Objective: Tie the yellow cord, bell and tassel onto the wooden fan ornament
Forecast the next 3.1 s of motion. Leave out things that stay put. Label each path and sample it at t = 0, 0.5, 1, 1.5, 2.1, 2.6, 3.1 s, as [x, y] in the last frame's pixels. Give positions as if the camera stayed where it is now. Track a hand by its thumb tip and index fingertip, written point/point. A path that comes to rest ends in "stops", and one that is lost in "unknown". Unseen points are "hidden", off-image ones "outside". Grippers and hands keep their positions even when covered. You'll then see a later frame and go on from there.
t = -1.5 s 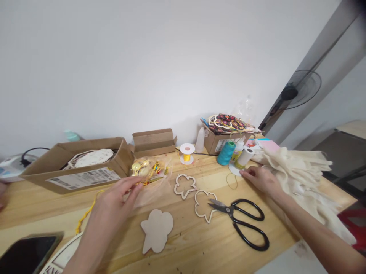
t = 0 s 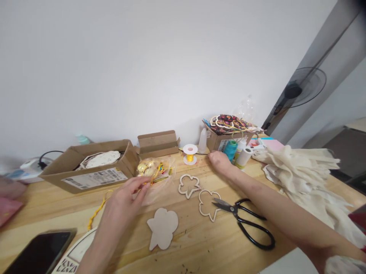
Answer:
right hand: [211, 159]/[211, 161] [207, 159]/[208, 159] [243, 188]/[249, 194] [270, 207]/[275, 213] [225, 170]/[221, 170] [206, 162]/[207, 166] [205, 164]/[204, 165]

